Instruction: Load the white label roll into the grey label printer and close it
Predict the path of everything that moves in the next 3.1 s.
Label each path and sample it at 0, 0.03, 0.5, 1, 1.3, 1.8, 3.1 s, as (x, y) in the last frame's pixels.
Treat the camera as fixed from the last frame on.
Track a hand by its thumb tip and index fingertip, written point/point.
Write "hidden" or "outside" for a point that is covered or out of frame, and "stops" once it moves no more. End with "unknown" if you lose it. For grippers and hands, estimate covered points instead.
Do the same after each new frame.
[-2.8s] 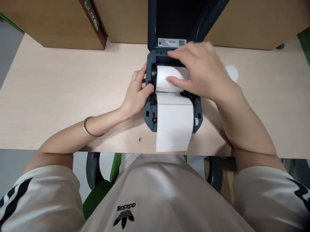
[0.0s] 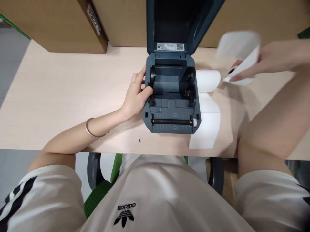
small white paper roll: hidden hidden (180, 75) (170, 81) (167, 88) stops

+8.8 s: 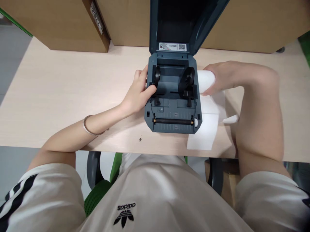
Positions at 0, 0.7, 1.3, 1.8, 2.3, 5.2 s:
large white label roll: hidden hidden (183, 67) (172, 82) (173, 81) hidden
grey label printer with hinged lid: (173, 89) (173, 89) (174, 89) (174, 90) (174, 90) (179, 86)
left hand: (155, 85)/(155, 69) (153, 81)/(154, 68) (154, 81)/(156, 67) (153, 83)/(155, 69) (152, 84)/(155, 69) (160, 67)/(168, 64)

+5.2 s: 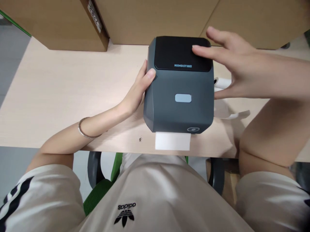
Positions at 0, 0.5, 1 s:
grey label printer with hinged lid: (179, 85) (184, 82) (173, 86)
right hand: (208, 105)/(192, 54) (216, 103)/(200, 42) unknown

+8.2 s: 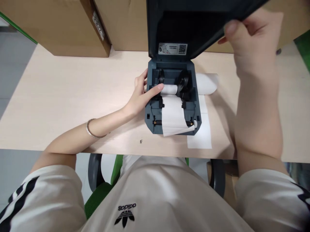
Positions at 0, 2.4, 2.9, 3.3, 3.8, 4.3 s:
large white label roll: (206, 84) (206, 84) (199, 83) (190, 81) hidden (158, 84)
left hand: (161, 85)/(154, 70) (152, 84)/(155, 72) (152, 87)/(153, 71) stops

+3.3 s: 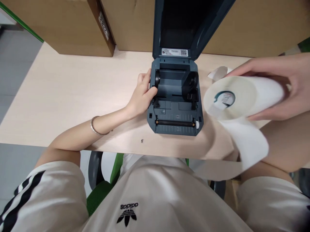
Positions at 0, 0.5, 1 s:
large white label roll: (194, 80) (179, 76) (171, 83)

